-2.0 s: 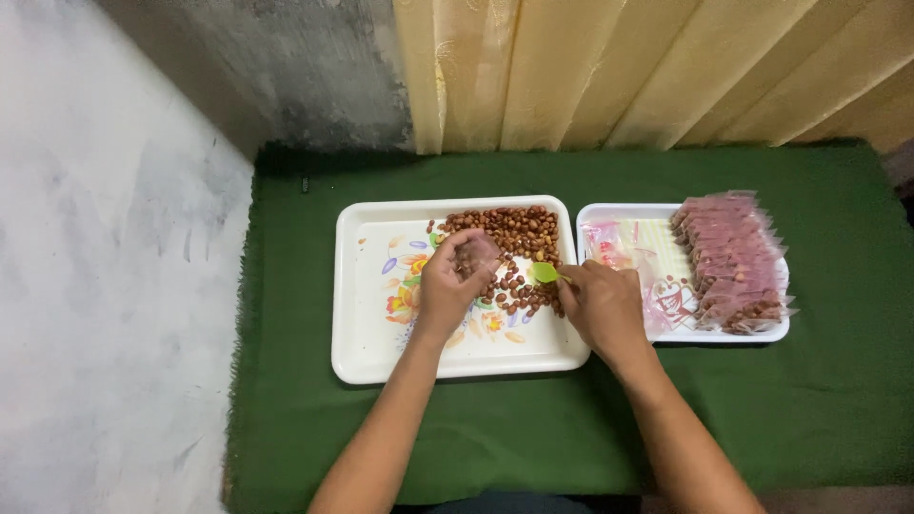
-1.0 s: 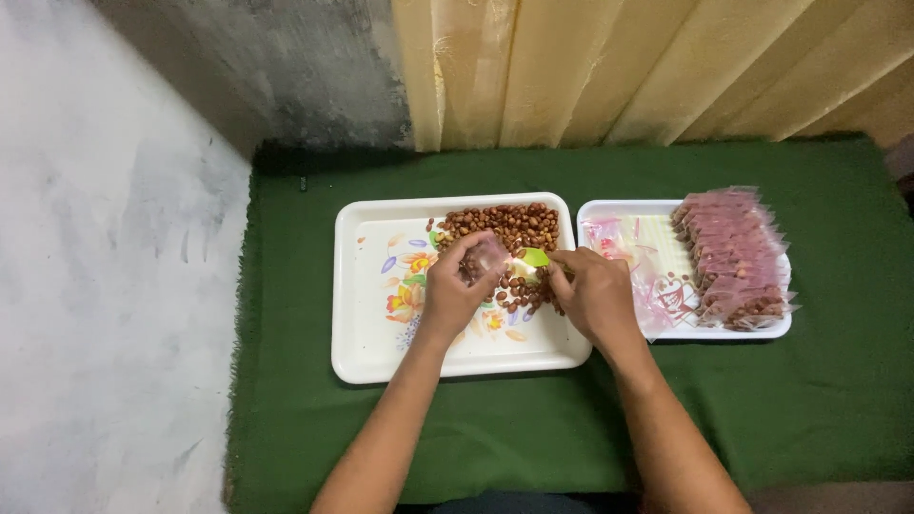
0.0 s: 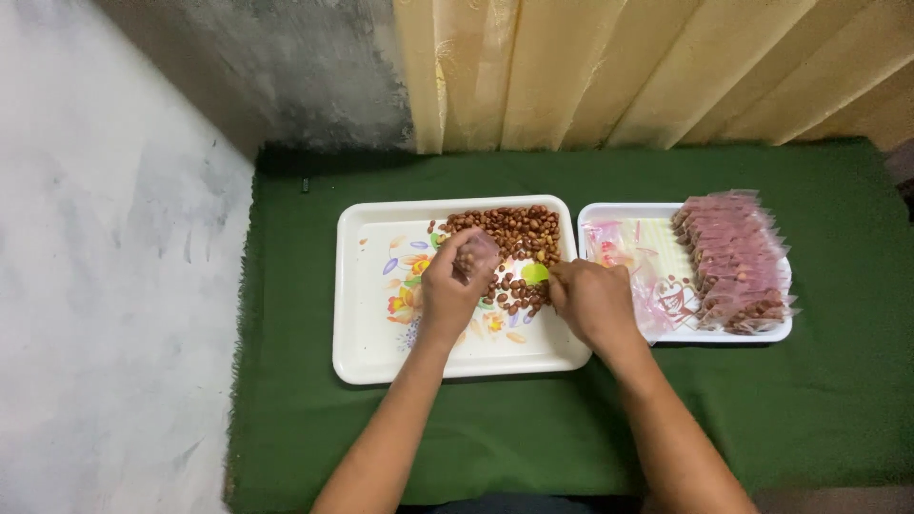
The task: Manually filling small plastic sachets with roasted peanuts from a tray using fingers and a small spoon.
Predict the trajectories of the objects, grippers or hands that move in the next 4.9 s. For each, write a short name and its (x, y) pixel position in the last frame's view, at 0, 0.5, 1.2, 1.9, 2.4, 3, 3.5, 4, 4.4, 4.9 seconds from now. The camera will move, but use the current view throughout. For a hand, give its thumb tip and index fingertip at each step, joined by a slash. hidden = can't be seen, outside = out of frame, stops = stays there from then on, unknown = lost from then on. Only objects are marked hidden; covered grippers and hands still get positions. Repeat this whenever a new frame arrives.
small lime-green plastic spoon: (543, 273) (523, 268) (542, 255) (551, 271) (508, 262) (546, 256) (540, 255) (526, 269) (507, 261) (554, 257)
small clear pinkish plastic sachet: (476, 257) (479, 255) (495, 268) (463, 246) (468, 246) (485, 257) (492, 263) (466, 246) (463, 246) (481, 254)
left hand: (502, 261)/(479, 230) (503, 260)/(485, 231) (521, 277)/(508, 241) (492, 250)/(470, 224) (489, 250)/(471, 223) (508, 266)/(492, 232) (517, 273)/(501, 236) (489, 247)/(474, 220) (485, 246)/(470, 220) (503, 257)/(489, 225)
right hand: (554, 282)/(554, 292) (530, 278)/(525, 275) (551, 266)/(548, 258) (565, 280)/(559, 272) (513, 268)/(518, 277) (562, 268)/(553, 259) (550, 267)/(542, 256) (538, 275)/(533, 280) (513, 269)/(509, 264) (568, 267)/(556, 258)

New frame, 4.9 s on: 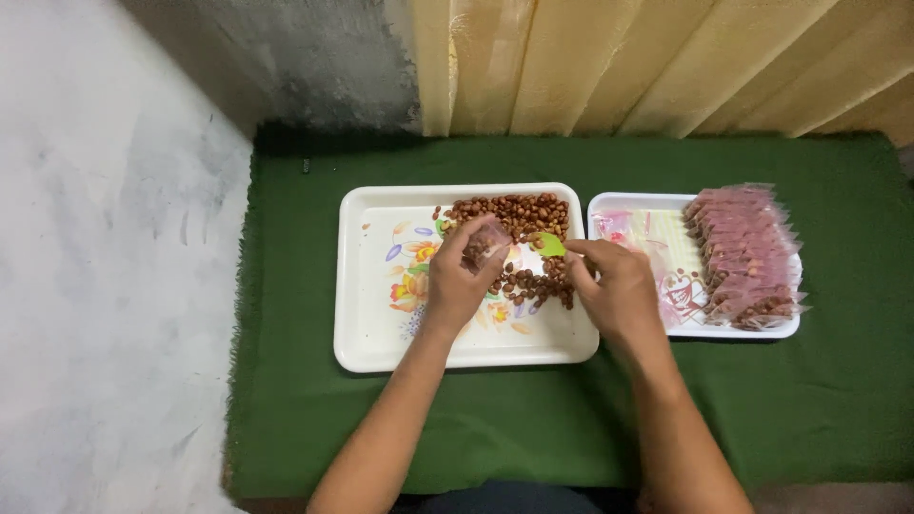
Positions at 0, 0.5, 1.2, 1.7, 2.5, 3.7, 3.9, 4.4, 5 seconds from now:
small lime-green plastic spoon: (560, 248) (544, 256) (545, 254) (549, 256) (546, 270) (547, 271) (547, 263) (518, 257) (530, 249)
small clear pinkish plastic sachet: (484, 244) (503, 267) (501, 264) (502, 264) (501, 269) (478, 251) (468, 246) (459, 241) (471, 246)
left hand: (508, 248)/(493, 214) (526, 271)/(519, 234) (531, 280)/(518, 237) (531, 281)/(522, 240) (526, 286)/(520, 241) (503, 258)/(485, 221) (492, 246)/(475, 218) (486, 240)/(463, 210) (499, 249)/(478, 215)
right hand: (573, 260)/(561, 250) (556, 262)/(553, 256) (557, 264)/(553, 257) (559, 268)/(556, 259) (554, 276)/(551, 273) (553, 282)/(553, 274) (554, 271)/(552, 264) (522, 269)/(524, 261) (537, 263)/(538, 254)

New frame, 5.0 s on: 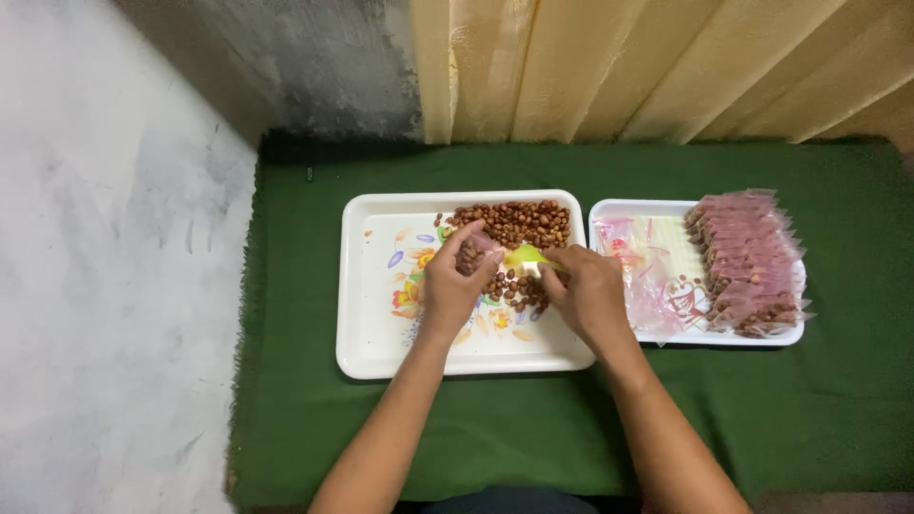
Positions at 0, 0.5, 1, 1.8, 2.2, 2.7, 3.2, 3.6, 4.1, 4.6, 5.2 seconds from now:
small clear pinkish plastic sachet: (477, 253) (497, 264) (501, 269) (496, 258) (507, 267) (505, 260) (508, 265) (523, 267) (518, 272) (517, 273) (521, 280)
left hand: (504, 255)/(484, 222) (523, 273)/(514, 233) (525, 279)/(519, 233) (519, 274)/(501, 224) (522, 287)/(519, 234) (514, 269)/(511, 233) (513, 275)/(514, 239) (518, 279)/(518, 243) (517, 265)/(510, 262) (523, 277)/(520, 260) (521, 273)/(519, 268)
right hand: (543, 270)/(544, 261) (551, 268)/(546, 256) (553, 277)/(548, 265) (550, 283)/(546, 266) (522, 270)/(527, 246) (530, 273)/(539, 243) (528, 278)/(538, 241) (532, 271)/(541, 245) (537, 270)/(545, 247) (543, 269)/(550, 246) (529, 275)/(531, 272)

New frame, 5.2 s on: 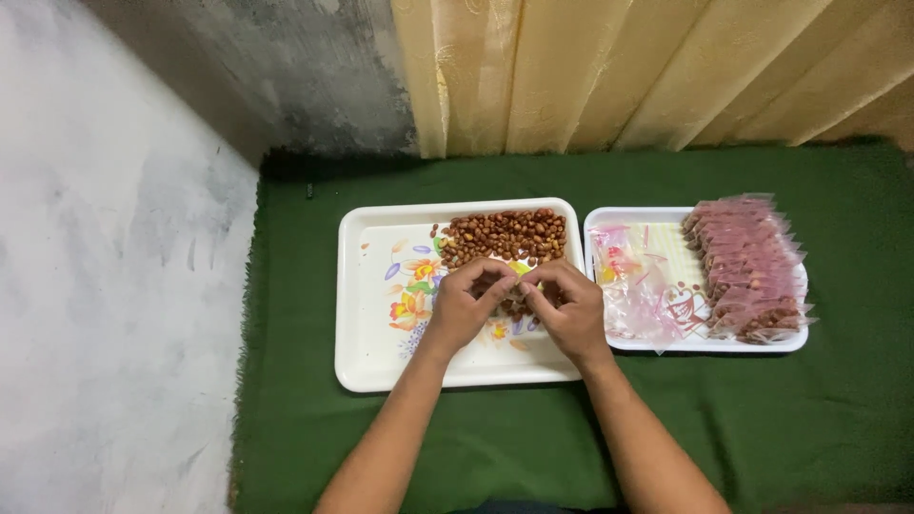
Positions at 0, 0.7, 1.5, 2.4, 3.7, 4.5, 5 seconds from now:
small clear pinkish plastic sachet: (514, 290) (514, 285) (531, 286) (760, 322) stops
left hand: (515, 283)/(514, 278) (520, 289)/(514, 268) (531, 295)/(522, 263) (528, 293)/(530, 272) (532, 295)/(530, 279) stops
right hand: (524, 285)/(525, 282) (528, 281)/(527, 277) (551, 273)/(549, 270) (755, 331)/(747, 315) (691, 355)/(688, 332) (674, 359)/(671, 341) (673, 351)/(671, 344)

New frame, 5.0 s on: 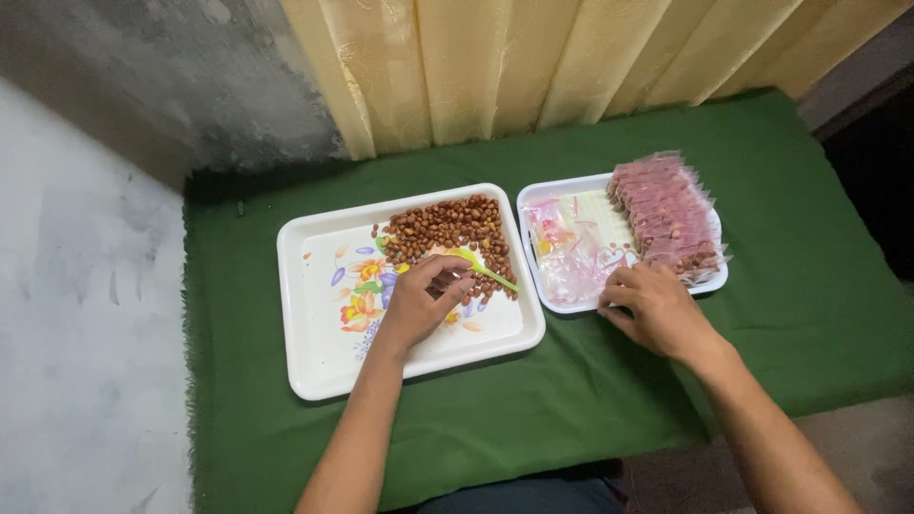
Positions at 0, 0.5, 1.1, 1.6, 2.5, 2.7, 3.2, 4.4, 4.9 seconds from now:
small clear pinkish plastic sachet: (608, 276) (614, 262) (546, 236) (572, 244) (528, 255) (464, 260) (443, 271) (440, 274) (434, 276)
left hand: (473, 284)/(470, 270) (473, 286)/(472, 272) (464, 286)/(460, 260) (460, 286)/(458, 264) (465, 292)/(453, 252) (454, 279)/(432, 229) (445, 276)/(446, 265) (458, 284)/(441, 245) (453, 281)/(442, 250)
right hand: (612, 313)/(609, 307) (634, 262)/(635, 259) (566, 232)/(567, 229) (591, 246)/(592, 244) (536, 237)/(542, 218) (478, 250)/(477, 235) (457, 269)/(454, 250) (463, 266)/(470, 248) (452, 273)/(446, 269)

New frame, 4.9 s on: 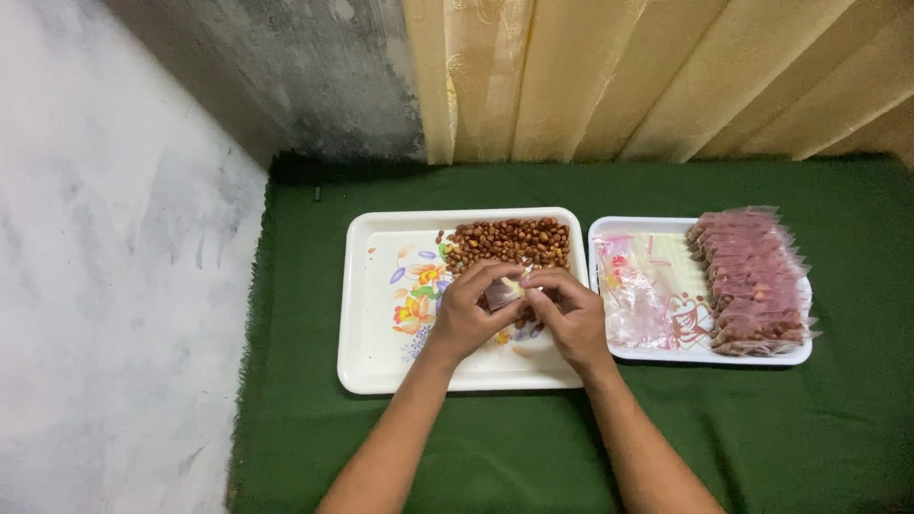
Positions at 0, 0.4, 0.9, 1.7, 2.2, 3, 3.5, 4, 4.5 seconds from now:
small clear pinkish plastic sachet: (506, 291) (525, 278) (520, 281) (513, 285) (524, 279) (513, 284) (506, 285) (489, 271) (487, 268)
left hand: (527, 301)/(522, 269) (515, 284)/(509, 255) (505, 276)/(499, 248) (529, 301)/(526, 266) (500, 272)/(495, 242) (531, 299)/(528, 260) (529, 297)/(522, 261) (510, 278)/(495, 249) (509, 272)/(494, 247)
right hand: (527, 293)/(521, 288) (546, 281)/(542, 280) (537, 284)/(536, 285) (528, 293)/(523, 290) (545, 282)/(536, 285) (534, 287)/(524, 286) (528, 292)/(518, 285) (545, 297)/(551, 288) (546, 296)/(551, 295)

